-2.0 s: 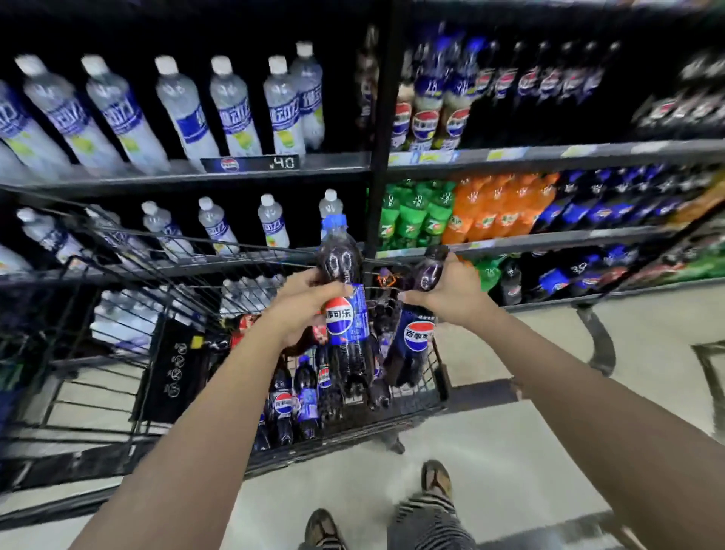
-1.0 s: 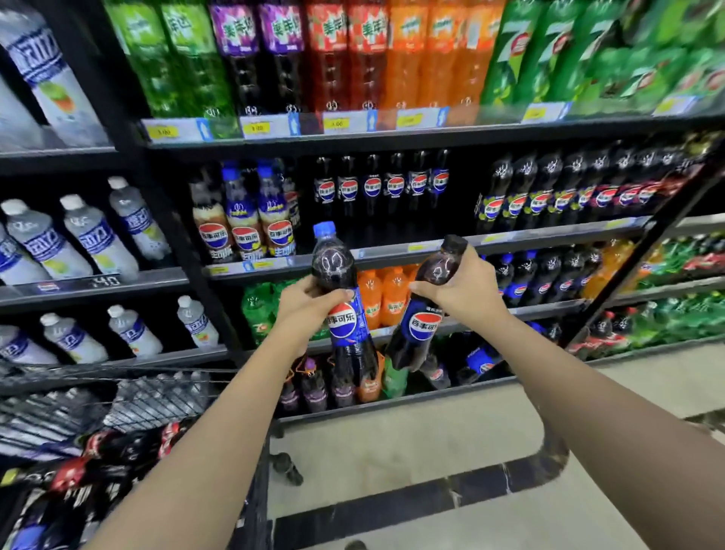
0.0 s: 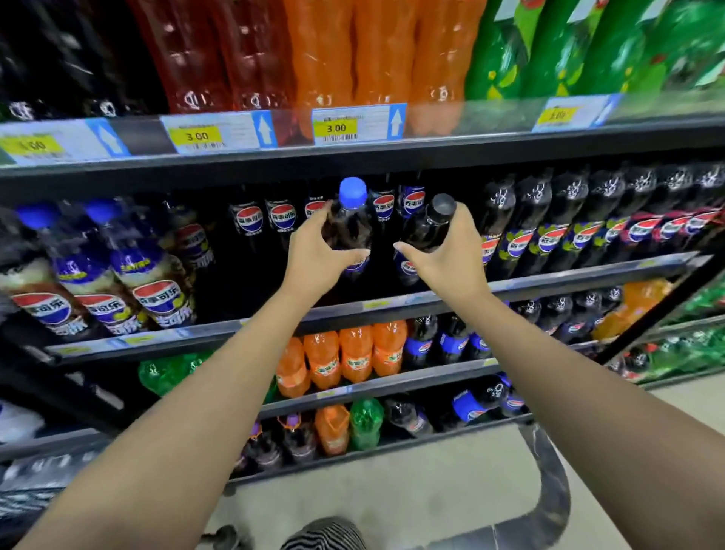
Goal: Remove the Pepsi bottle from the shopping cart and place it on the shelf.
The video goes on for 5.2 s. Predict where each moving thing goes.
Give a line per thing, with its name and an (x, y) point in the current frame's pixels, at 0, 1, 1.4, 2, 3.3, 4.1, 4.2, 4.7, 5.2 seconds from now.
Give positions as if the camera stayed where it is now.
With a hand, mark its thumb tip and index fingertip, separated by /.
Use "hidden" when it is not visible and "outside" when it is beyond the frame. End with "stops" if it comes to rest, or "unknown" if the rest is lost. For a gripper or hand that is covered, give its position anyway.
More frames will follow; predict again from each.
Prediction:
Pepsi bottle with blue cap and blue label: (349, 236) (360, 243) (368, 234) (382, 218) stops
Pepsi bottle with black cap and navy label: (421, 244) (414, 238) (412, 233) (424, 215) (422, 211) (422, 224) (422, 224) hidden hidden
left hand: (372, 253)/(339, 209) (371, 286)/(348, 256) (383, 270)/(352, 248) (393, 243)/(361, 224) (397, 247)/(356, 236) (274, 469)/(222, 428) (243, 509)/(188, 468) outside outside
right hand: (397, 240)/(434, 206) (401, 260)/(424, 232) (394, 257)/(415, 240) (407, 232)/(427, 223) (402, 250)/(414, 239) (295, 452)/(306, 395) (265, 486)/(278, 424) outside outside

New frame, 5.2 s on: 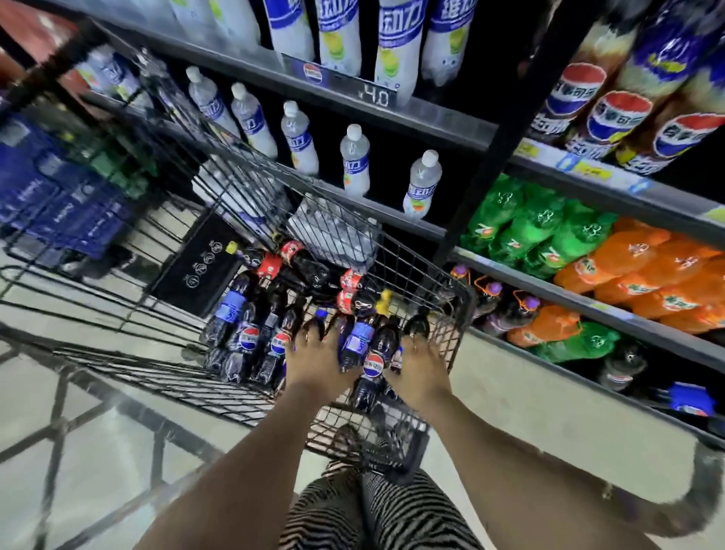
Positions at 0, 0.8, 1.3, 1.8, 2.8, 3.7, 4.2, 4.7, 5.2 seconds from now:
Pepsi bottle with black cap and black label: (247, 337) (247, 337) (247, 337) (252, 333) (256, 324) (359, 275) (603, 327) outside outside
Pepsi bottle with blue cap and blue label: (300, 353) (300, 353) (300, 353) (301, 358) (294, 355) (433, 315) outside outside outside
left hand: (364, 362)/(333, 318) (284, 326)/(251, 301) (265, 329)/(233, 319) (264, 319)/(244, 315) (257, 307)/(243, 301) (376, 279)/(354, 252) (710, 373)/(641, 305) outside outside
right hand: (384, 365)/(405, 336) (305, 348)/(335, 334) (300, 342)/(323, 329) (289, 317)/(322, 312) (292, 316)/(303, 321) (471, 271)/(492, 274) outside outside outside

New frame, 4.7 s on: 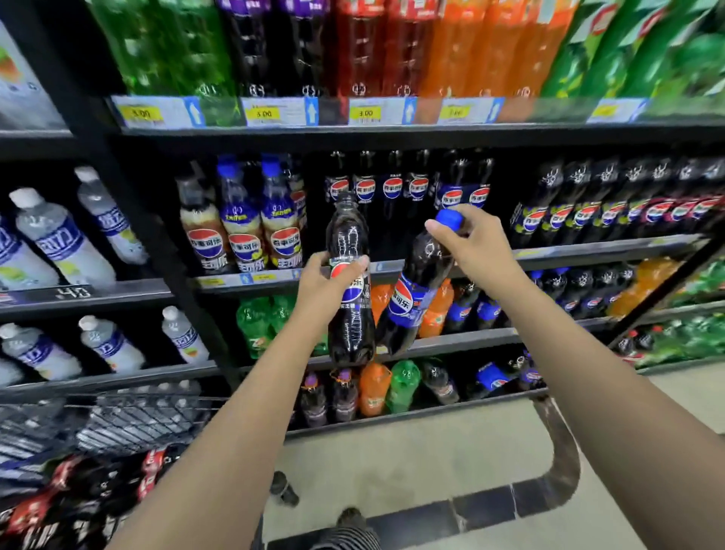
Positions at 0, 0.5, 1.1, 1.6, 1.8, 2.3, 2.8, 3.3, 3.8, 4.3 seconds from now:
Pepsi bottle with black cap and black label: (349, 281) (387, 218) (391, 209) (395, 212) (395, 210) (394, 212) (392, 211) (377, 211) (389, 208) (388, 206)
Pepsi bottle with blue cap and blue label: (415, 289) (445, 216) (457, 207) (454, 201) (453, 200) (453, 202) (438, 201) (417, 199) (426, 200) (429, 202)
left hand: (362, 258)/(335, 253) (398, 195)/(373, 197) (408, 213)/(374, 189) (409, 218)/(388, 200) (409, 218)/(389, 200) (408, 218)/(386, 200) (405, 220)/(386, 201) (392, 219)/(371, 201) (401, 215)/(383, 196) (401, 216)/(383, 198)
right hand: (427, 223)/(438, 230) (457, 165)/(463, 173) (483, 158)/(483, 162) (476, 155)/(477, 160) (477, 157)/(477, 160) (470, 162)/(473, 160) (437, 168)/(439, 160) (407, 171)/(410, 161) (413, 161)/(414, 156) (407, 192)/(420, 172)

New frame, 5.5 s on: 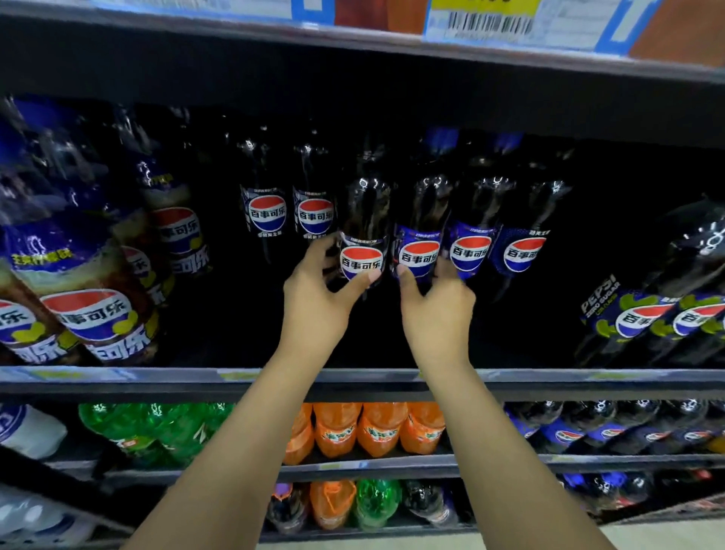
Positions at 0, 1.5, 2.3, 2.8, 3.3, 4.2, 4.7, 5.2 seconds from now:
Pepsi bottle with black cap and black label: (364, 240) (361, 227) (345, 235) stops
Pepsi bottle with blue cap and blue label: (421, 236) (416, 229) (403, 232) stops
left hand: (374, 270)/(345, 234) (372, 251)/(343, 219) outside outside outside outside outside outside
right hand: (403, 265)/(424, 259) (397, 262)/(438, 247) (41, 488)/(125, 386) outside outside outside outside outside

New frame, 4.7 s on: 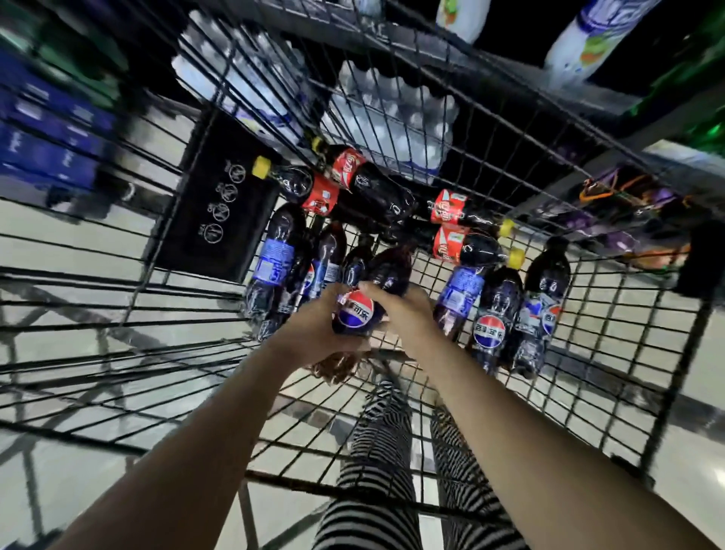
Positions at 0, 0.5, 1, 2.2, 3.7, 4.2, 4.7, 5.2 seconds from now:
Pepsi bottle with dark cap and navy label: (360, 306) (410, 314) (410, 320) (674, 392) hidden hidden hidden hidden
Pepsi bottle with black cap and black label: (355, 269) (353, 299) (356, 310) (507, 334) hidden hidden hidden hidden
left hand: (369, 347)/(351, 293) (377, 271)/(361, 253) (383, 291)/(361, 254) (572, 277)/(499, 161) unknown
right hand: (357, 286)/(365, 285) (403, 299)/(412, 283) (402, 308)/(413, 293) (651, 362)/(663, 312) unknown

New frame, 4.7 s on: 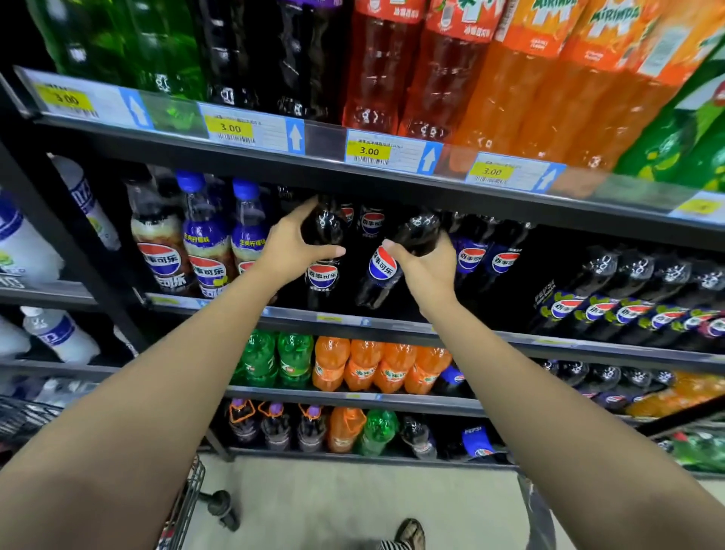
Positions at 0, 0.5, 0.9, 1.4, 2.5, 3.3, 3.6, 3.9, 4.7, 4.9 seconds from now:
Pepsi bottle with dark cap and navy label: (391, 261) (383, 269) (373, 267) (370, 265) (372, 241) stops
Pepsi bottle with black cap and black label: (324, 261) (323, 261) (323, 262) (323, 260) (334, 234) stops
left hand: (342, 248)/(313, 196) (342, 246)/(309, 200) (343, 248)/(309, 204) (331, 273)/(305, 246) (338, 238)/(319, 223) (336, 235)/(321, 225) (325, 283)/(315, 262) (263, 374)/(248, 335) outside outside
right hand: (384, 241)/(409, 230) (375, 262)/(391, 245) (363, 269)/(374, 242) (357, 279)/(376, 265) (360, 252)/(381, 255) (358, 253)/(376, 257) (340, 287)/(369, 281) (274, 368)/(294, 333) outside/(130, 516) outside/(95, 502)

